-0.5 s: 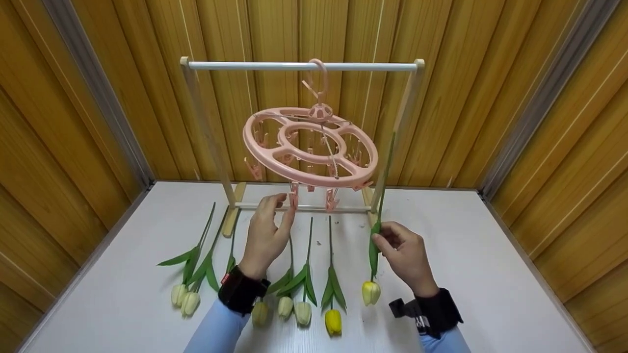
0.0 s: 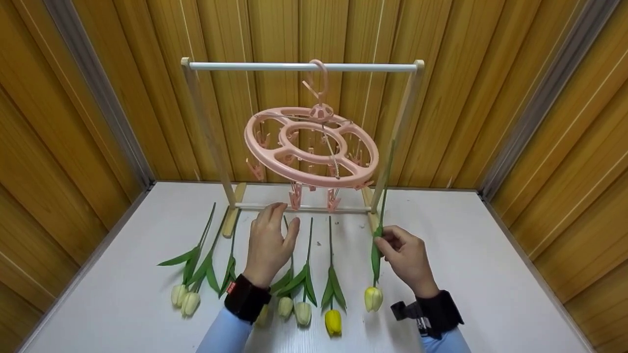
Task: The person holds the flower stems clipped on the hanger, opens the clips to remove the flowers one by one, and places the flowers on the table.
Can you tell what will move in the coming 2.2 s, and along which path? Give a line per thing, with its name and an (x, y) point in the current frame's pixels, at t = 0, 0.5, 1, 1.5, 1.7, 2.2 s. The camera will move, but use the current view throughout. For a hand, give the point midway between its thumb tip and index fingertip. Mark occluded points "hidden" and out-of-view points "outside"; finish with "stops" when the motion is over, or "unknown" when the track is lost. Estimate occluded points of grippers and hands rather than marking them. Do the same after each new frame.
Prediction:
pale yellow artificial tulip: (377, 245) (375, 255) (370, 265) (364, 270) (362, 271) (361, 274)
left hand: (298, 215) (303, 223) (309, 234) (311, 237) stops
right hand: (379, 241) (378, 249) (372, 260) (367, 268) (365, 272) (366, 274)

